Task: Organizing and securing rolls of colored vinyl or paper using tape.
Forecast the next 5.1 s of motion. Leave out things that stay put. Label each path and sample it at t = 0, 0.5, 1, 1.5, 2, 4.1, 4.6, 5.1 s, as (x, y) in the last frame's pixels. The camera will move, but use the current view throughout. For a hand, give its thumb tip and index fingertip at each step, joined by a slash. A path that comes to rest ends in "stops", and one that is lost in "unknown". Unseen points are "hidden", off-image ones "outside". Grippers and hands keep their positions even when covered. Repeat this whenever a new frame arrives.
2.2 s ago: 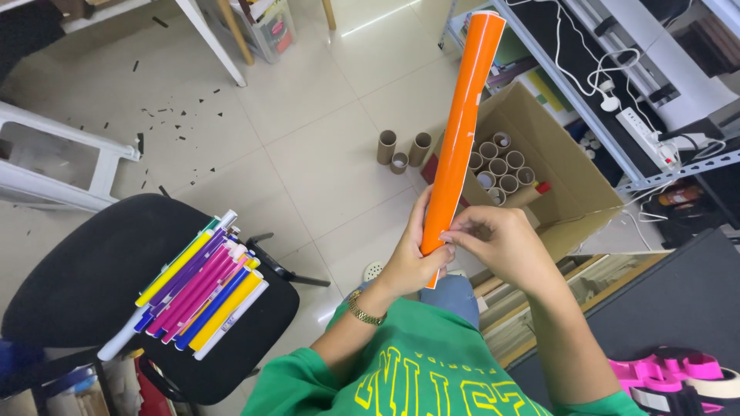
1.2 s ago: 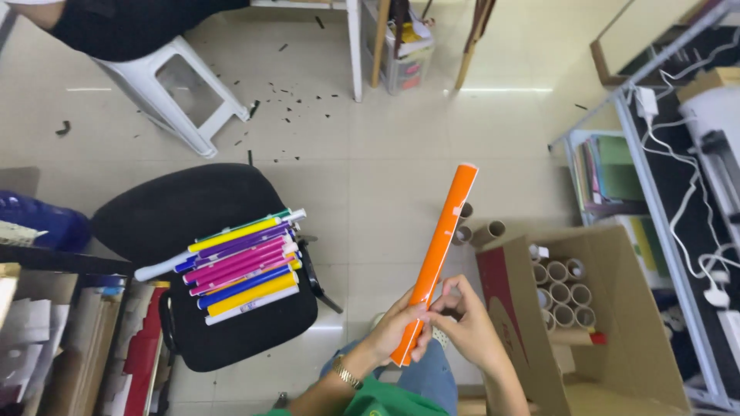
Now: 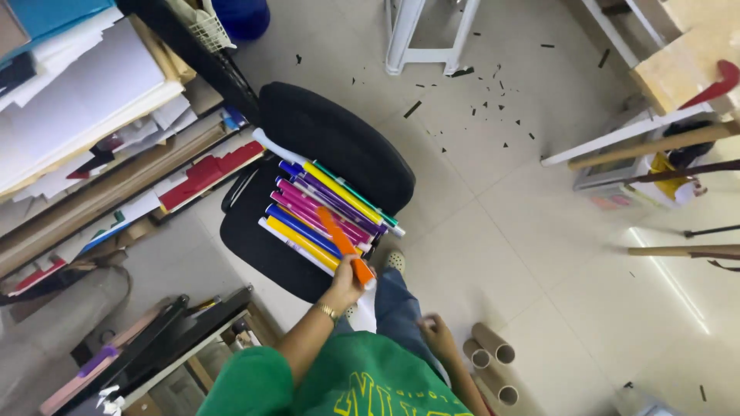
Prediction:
narrow orange vinyl roll: (345, 246) (310, 198) stops
left hand: (360, 255)/(359, 256) (350, 202)/(336, 208) (347, 263)/(345, 257) (286, 324)/(291, 320) (262, 400)/(262, 412) outside unknown

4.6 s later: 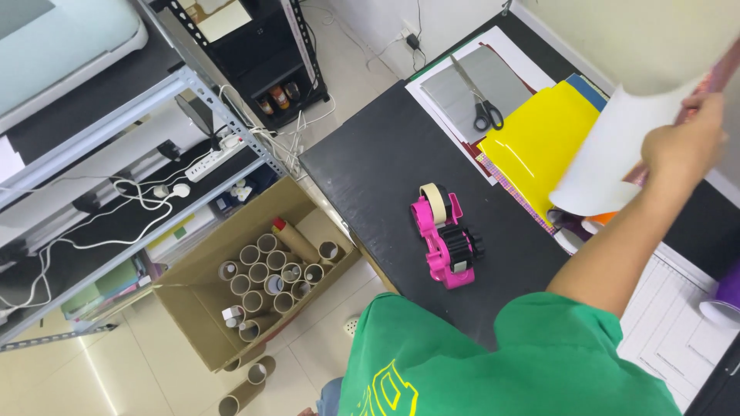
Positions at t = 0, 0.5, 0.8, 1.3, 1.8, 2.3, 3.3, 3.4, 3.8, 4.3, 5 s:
pink holographic vinyl roll: (642, 139) (484, 139) (298, 221) outside outside outside outside outside outside outside outside
right hand: (681, 141)/(688, 107) (546, 130)/(534, 104) (366, 200)/(347, 187) outside outside outside outside outside outside outside outside

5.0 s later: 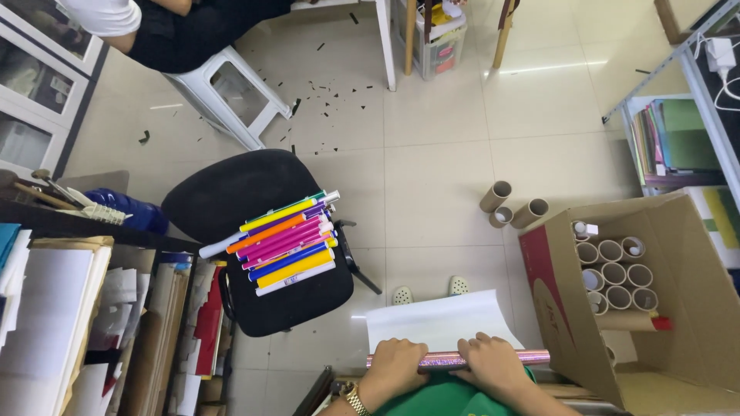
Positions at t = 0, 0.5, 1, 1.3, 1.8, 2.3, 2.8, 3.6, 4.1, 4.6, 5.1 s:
pink holographic vinyl roll: (449, 350) (451, 352) (447, 352) (457, 352) (457, 358) (458, 359) (458, 353) (463, 353) (461, 358) (456, 353) (456, 305)
left hand: (426, 376)/(418, 360) (426, 373)/(421, 359) (430, 368)/(428, 365) (439, 357)/(440, 356) (436, 360)/(439, 358) (424, 361)/(431, 358) (427, 368)/(429, 368) (435, 351)/(437, 352) (438, 354)/(438, 362) (429, 358)/(432, 357) (448, 297)/(444, 307)
right hand: (453, 374)/(470, 354) (454, 375)/(470, 361) (452, 369)/(455, 354) (462, 371)/(468, 372) (464, 376)/(467, 369) (463, 377)/(469, 373) (458, 368)/(459, 355) (463, 366)/(467, 362) (459, 368)/(462, 366) (456, 368)/(455, 351) (451, 319)/(462, 309)

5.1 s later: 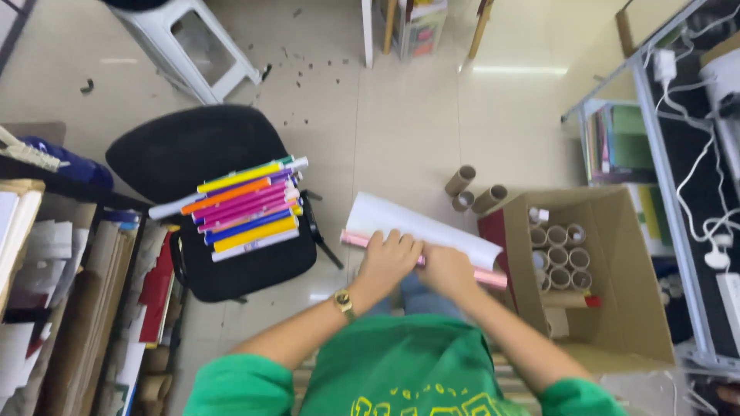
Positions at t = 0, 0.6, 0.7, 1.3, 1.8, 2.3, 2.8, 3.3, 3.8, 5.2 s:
pink holographic vinyl roll: (422, 253) (409, 235) (410, 240) (399, 296) (391, 293) (394, 295) (406, 199) (386, 211) (382, 220) (209, 191)
left hand: (415, 243)/(411, 254) (391, 234)/(390, 243) (390, 241)/(391, 247) (385, 297)/(383, 300) (373, 300)/(373, 291) (375, 287)/(379, 283) (344, 137)/(359, 133) (411, 210)/(402, 216) (395, 230)/(392, 232) (125, 146)/(151, 154)
right hand: (416, 268)/(427, 260) (410, 244)/(413, 233) (414, 248)/(415, 241) (401, 302)/(400, 289) (397, 297)/(394, 286) (402, 299)/(399, 294) (397, 233)/(403, 232) (375, 286)/(371, 256) (346, 229)/(327, 182) (372, 301)/(360, 276)

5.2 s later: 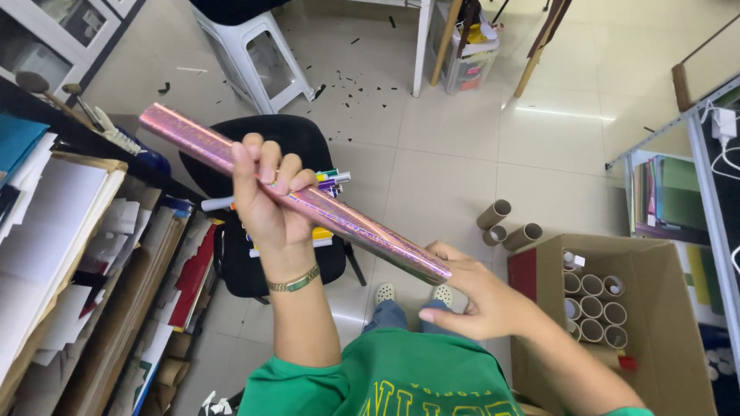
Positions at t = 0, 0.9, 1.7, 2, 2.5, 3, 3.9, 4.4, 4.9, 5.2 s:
pink holographic vinyl roll: (295, 193) (386, 188) (366, 173) (336, 166) (354, 166) (357, 166) (373, 173) (382, 192) (368, 203) (368, 209)
left hand: (236, 148)/(253, 156) (410, 196)/(393, 185) (381, 168)/(389, 185) (355, 157)/(357, 179) (388, 167)/(386, 176) (365, 165)/(381, 176) (369, 181)/(376, 152) (357, 167)/(370, 161) (352, 177)/(350, 195) (328, 173)/(334, 178)
right hand: (418, 312)/(409, 288) (440, 261)/(453, 274) (461, 276)/(425, 267) (419, 297)/(421, 254) (415, 262)/(413, 242) (406, 287)/(410, 246) (440, 260)/(426, 250) (427, 260)/(432, 254) (434, 275)/(437, 301) (429, 275)/(438, 286)

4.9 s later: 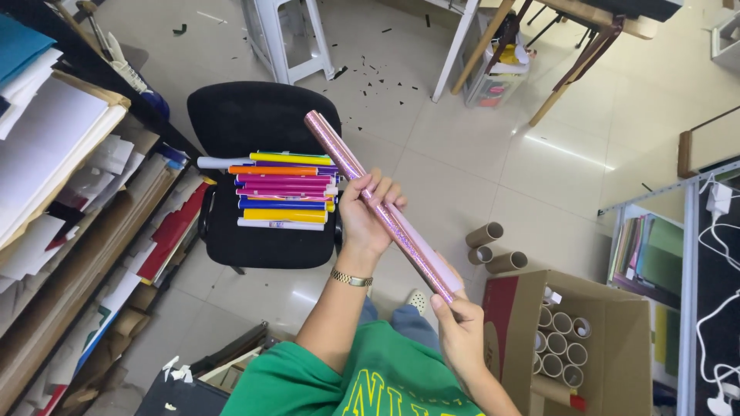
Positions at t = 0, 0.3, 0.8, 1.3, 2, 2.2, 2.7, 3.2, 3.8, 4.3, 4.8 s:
pink holographic vinyl roll: (383, 208) (382, 213) (377, 217) (364, 209) (371, 209) (379, 206) (377, 192) (408, 180) (555, 226) (512, 284) (536, 353)
left hand: (372, 178)/(366, 195) (348, 168)/(352, 173) (328, 172)/(356, 182) (306, 176)/(351, 186) (342, 171)/(362, 192) (354, 166)/(370, 186) (383, 160)/(385, 178) (395, 147)/(354, 130) (535, 236)/(520, 232) (514, 293)/(505, 287) (533, 359)/(522, 351)
right hand: (435, 295)/(431, 322) (430, 295)/(435, 307) (433, 287)/(432, 312) (443, 287)/(425, 278) (443, 292)/(428, 281) (447, 288)/(440, 293) (448, 263)/(451, 236) (435, 234)/(437, 232) (567, 227)/(579, 212) (604, 366)/(641, 367) outside

